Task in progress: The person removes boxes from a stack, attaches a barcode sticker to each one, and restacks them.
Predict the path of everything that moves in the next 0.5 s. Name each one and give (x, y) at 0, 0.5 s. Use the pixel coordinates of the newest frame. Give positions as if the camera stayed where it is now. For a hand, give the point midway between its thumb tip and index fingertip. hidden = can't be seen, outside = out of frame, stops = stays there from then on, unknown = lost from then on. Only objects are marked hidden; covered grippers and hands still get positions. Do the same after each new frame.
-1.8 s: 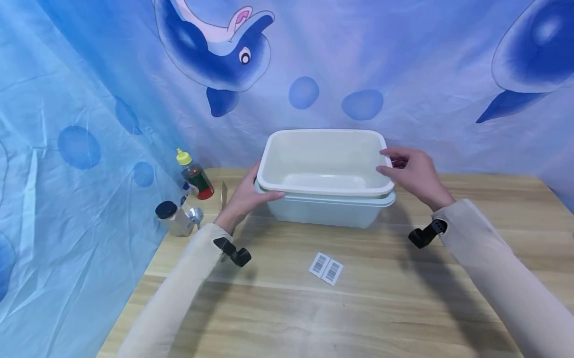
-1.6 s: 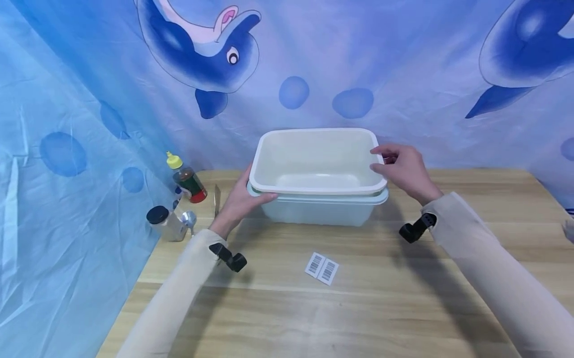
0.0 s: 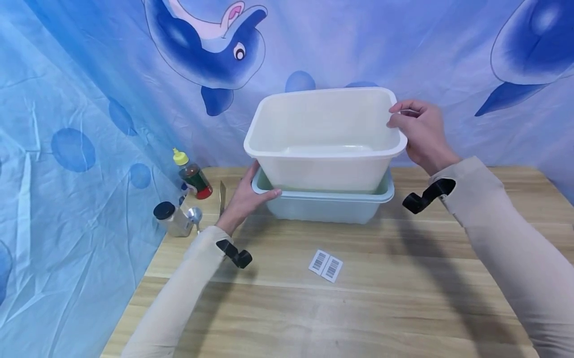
white plastic bin: (325, 140) (329, 128)
right hand: (386, 115) (398, 98)

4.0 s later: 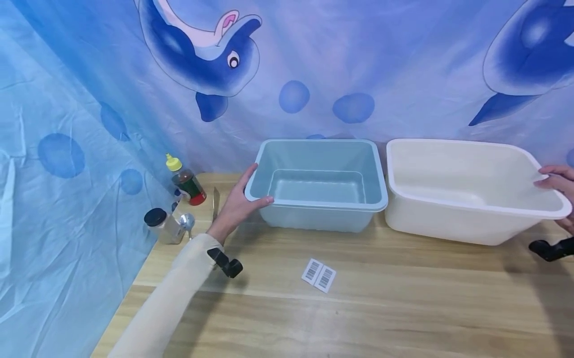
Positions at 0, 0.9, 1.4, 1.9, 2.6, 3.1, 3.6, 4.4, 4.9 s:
white barcode sticker: (311, 271) (311, 271) (311, 271) (311, 271) (318, 271) (325, 251) (327, 250) (323, 257) (330, 268)
pale blue sticker backing sheet: (318, 275) (318, 275) (318, 275) (318, 275) (323, 276) (326, 260) (327, 260) (325, 265) (327, 270)
left hand: (258, 180) (262, 218) (296, 266) (313, 274) (315, 271) (314, 267) (317, 269) (323, 273) (324, 278)

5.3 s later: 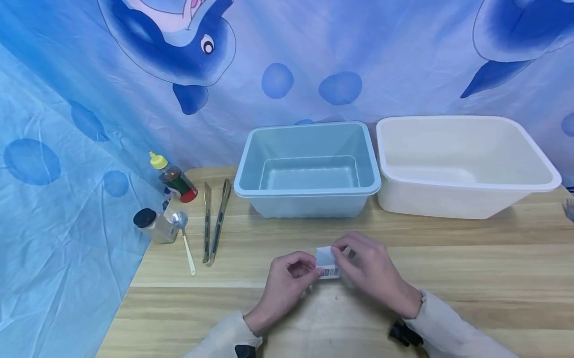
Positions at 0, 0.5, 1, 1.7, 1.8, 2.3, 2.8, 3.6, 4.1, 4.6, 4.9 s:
white barcode sticker: (334, 255) (331, 245) (340, 238) (341, 240) (340, 239) (338, 235) (333, 236) (327, 236) (313, 234) (307, 216) (305, 212)
left hand: (318, 271) (314, 270) (313, 272) (311, 252) (316, 250) (333, 240) (328, 239) (313, 242) (297, 242) (291, 231) (291, 227)
right hand: (330, 254) (335, 244) (347, 233) (347, 235) (346, 235) (339, 239) (332, 247) (336, 234) (321, 236) (314, 225) (311, 224)

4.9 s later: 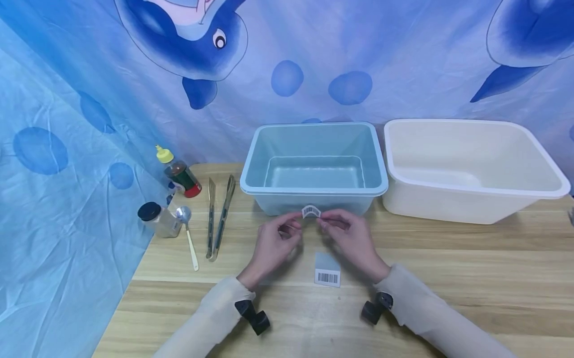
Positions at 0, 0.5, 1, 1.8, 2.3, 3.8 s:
left hand: (296, 226) (297, 223) (297, 221) (296, 221) (306, 218) (310, 264)
right hand: (317, 223) (316, 220) (317, 218) (321, 217) (313, 217) (333, 265)

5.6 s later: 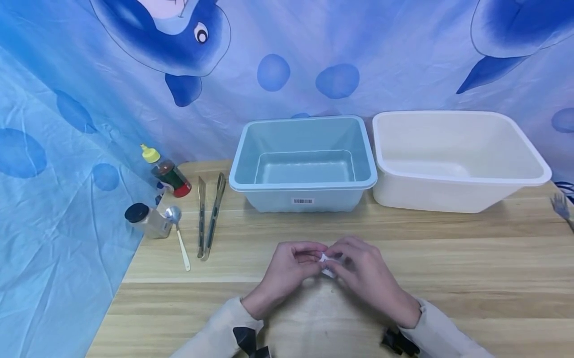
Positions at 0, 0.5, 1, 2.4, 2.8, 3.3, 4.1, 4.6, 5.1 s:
white barcode sticker: (325, 262) (322, 263) (320, 267) (321, 285) (334, 284) (333, 281) (345, 250) (392, 235) (431, 211)
pale blue sticker backing sheet: (328, 271) (325, 275) (318, 271) (314, 267) (310, 276) (308, 262) stops
left hand: (323, 261) (322, 265) (318, 258) (301, 260) (309, 261) (327, 283) (330, 250) (374, 241) (416, 221)
right hand: (319, 264) (318, 268) (319, 269) (324, 292) (336, 286) (333, 285) (355, 255) (402, 245) (440, 226)

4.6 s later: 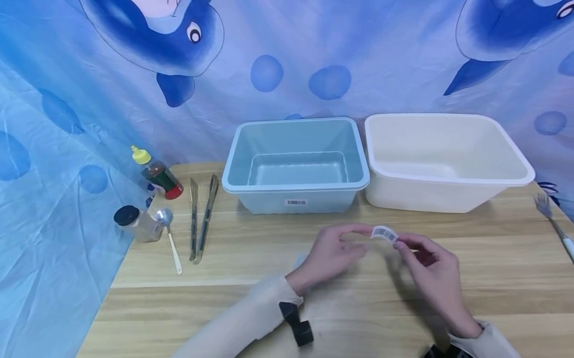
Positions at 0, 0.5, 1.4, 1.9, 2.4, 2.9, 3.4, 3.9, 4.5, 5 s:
white barcode sticker: (385, 234) (422, 210) (428, 199) stops
left hand: (367, 240) (407, 220) (417, 208) (415, 208) (419, 207) (420, 211) (419, 210) (415, 217) (318, 183) (239, 162)
right hand: (395, 244) (431, 224) (437, 209) (441, 207) (434, 204) (426, 205) (426, 205) (421, 209) (440, 183) (521, 132)

